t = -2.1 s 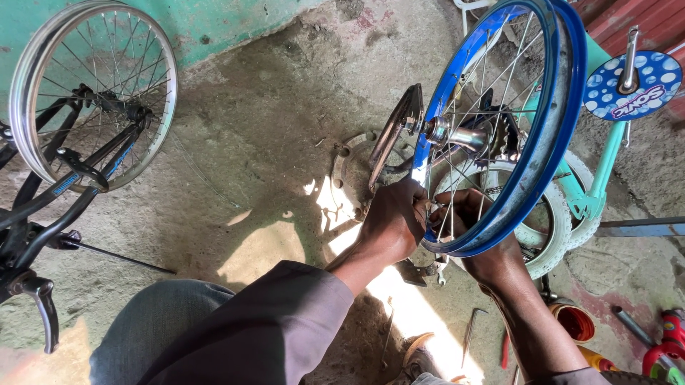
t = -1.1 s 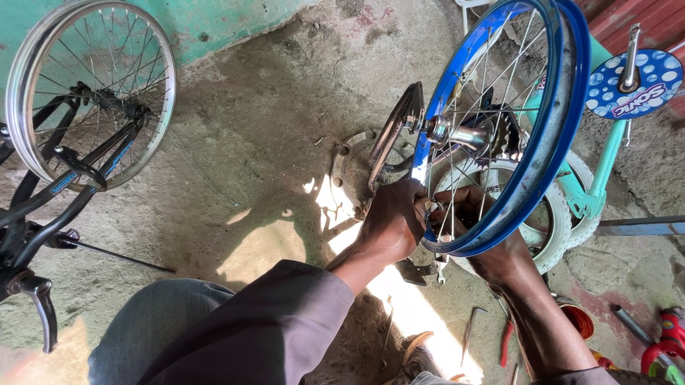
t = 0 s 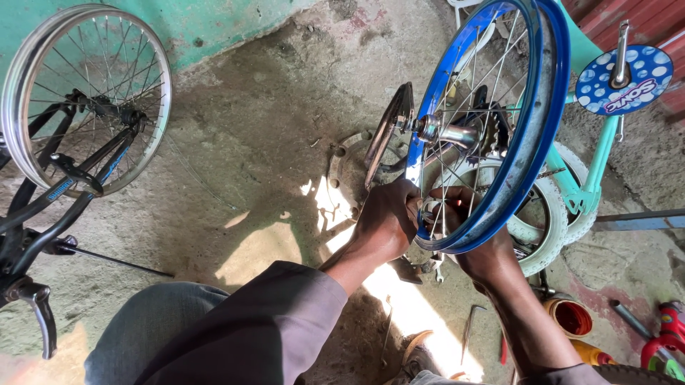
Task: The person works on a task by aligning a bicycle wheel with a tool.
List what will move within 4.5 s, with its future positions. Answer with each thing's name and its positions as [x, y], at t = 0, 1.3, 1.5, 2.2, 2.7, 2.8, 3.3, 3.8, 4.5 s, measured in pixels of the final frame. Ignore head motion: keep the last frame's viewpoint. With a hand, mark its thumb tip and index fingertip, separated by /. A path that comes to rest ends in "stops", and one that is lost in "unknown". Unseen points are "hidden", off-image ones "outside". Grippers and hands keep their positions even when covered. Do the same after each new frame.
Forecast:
left hand: [413, 196]/[403, 200] [422, 203]/[423, 210] [410, 202]/[393, 199] [416, 194]/[419, 188] [408, 199]/[417, 188] [409, 194]/[422, 186] [415, 181]/[410, 205] [427, 187]/[417, 202] [430, 191]/[418, 199]
right hand: [443, 210]/[431, 195] [439, 216]/[435, 201] [434, 215]/[431, 198] [446, 205]/[452, 192] [447, 193]/[445, 196] [452, 197]/[456, 196] [441, 206]/[443, 198] [427, 223]/[429, 203] [384, 214]/[381, 199]

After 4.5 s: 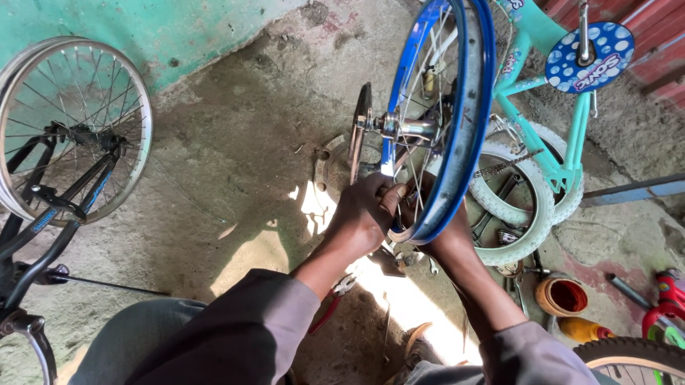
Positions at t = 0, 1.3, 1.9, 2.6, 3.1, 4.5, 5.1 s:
blue bicycle wheel: [438, 121] [433, 120] [446, 118] [433, 121] [436, 119] [452, 119] [439, 115]
left hand: [402, 184]/[393, 193] [413, 186]/[407, 185] [330, 109]/[394, 154] [378, 171]/[384, 179] [370, 163]/[379, 166] [408, 173]/[426, 169] [338, 111]/[351, 124]
right hand: [361, 211]/[358, 197] [411, 209]/[413, 218] [449, 194]/[440, 194] [430, 197]/[435, 209] [471, 170]/[465, 180] [501, 183]/[469, 217] [477, 167]/[463, 179]

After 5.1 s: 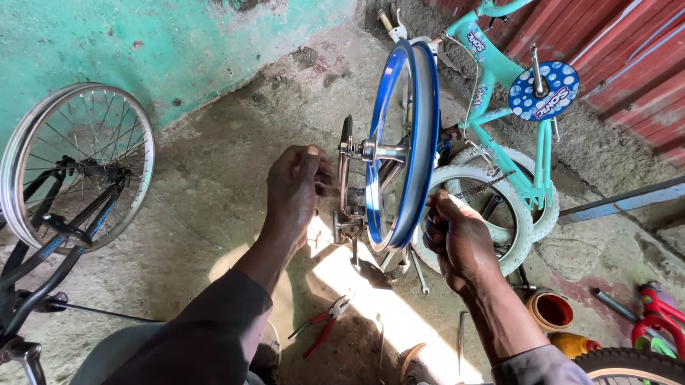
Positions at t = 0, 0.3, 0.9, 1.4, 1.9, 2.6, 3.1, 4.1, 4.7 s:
left hand: [313, 147]/[325, 157] [340, 139]/[331, 123] [341, 148]/[340, 126] [345, 148]/[344, 128] [344, 154]/[340, 134] [340, 155]/[340, 159] [332, 213]/[334, 212] [328, 177]/[326, 174] [338, 202]/[333, 198]
right hand: [438, 192]/[426, 202] [453, 177]/[440, 176] [434, 161]/[428, 145] [432, 167]/[430, 147] [435, 176]/[430, 149] [416, 195]/[412, 182] [427, 186]/[416, 188] [431, 199]/[412, 216] [426, 204]/[422, 219]

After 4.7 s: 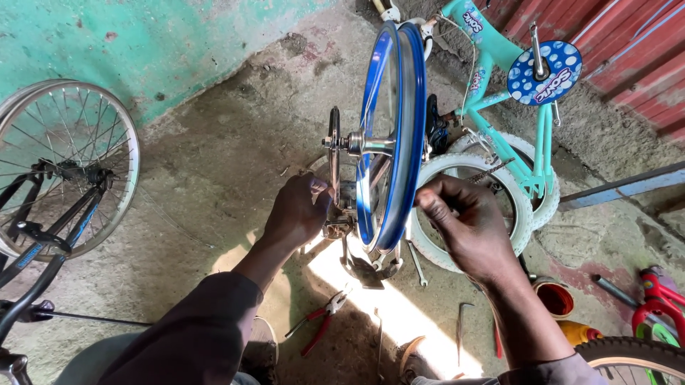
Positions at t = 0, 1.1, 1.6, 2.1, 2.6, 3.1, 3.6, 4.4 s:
left hand: [329, 191]/[323, 187] [339, 173]/[356, 166] [332, 151]/[350, 156] [340, 167]/[347, 170] [340, 170]/[345, 175] [351, 173]/[364, 178] [333, 162]/[370, 163] [345, 176]/[354, 179]
right hand: [417, 191]/[414, 207] [395, 253]/[405, 244] [399, 249]/[406, 237] [388, 256]/[406, 243] [393, 256]/[411, 247] stops

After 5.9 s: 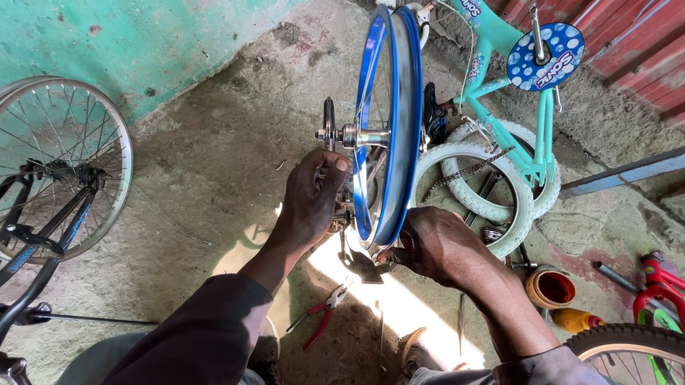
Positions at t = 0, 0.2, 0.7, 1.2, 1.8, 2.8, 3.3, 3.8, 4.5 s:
left hand: [339, 159]/[347, 166] [339, 160]/[347, 164] [338, 163]/[350, 167] [327, 155]/[348, 164] [332, 155]/[362, 179] [341, 155]/[361, 152] [339, 160]/[356, 167] [341, 164]/[361, 177] [341, 152]/[372, 164]

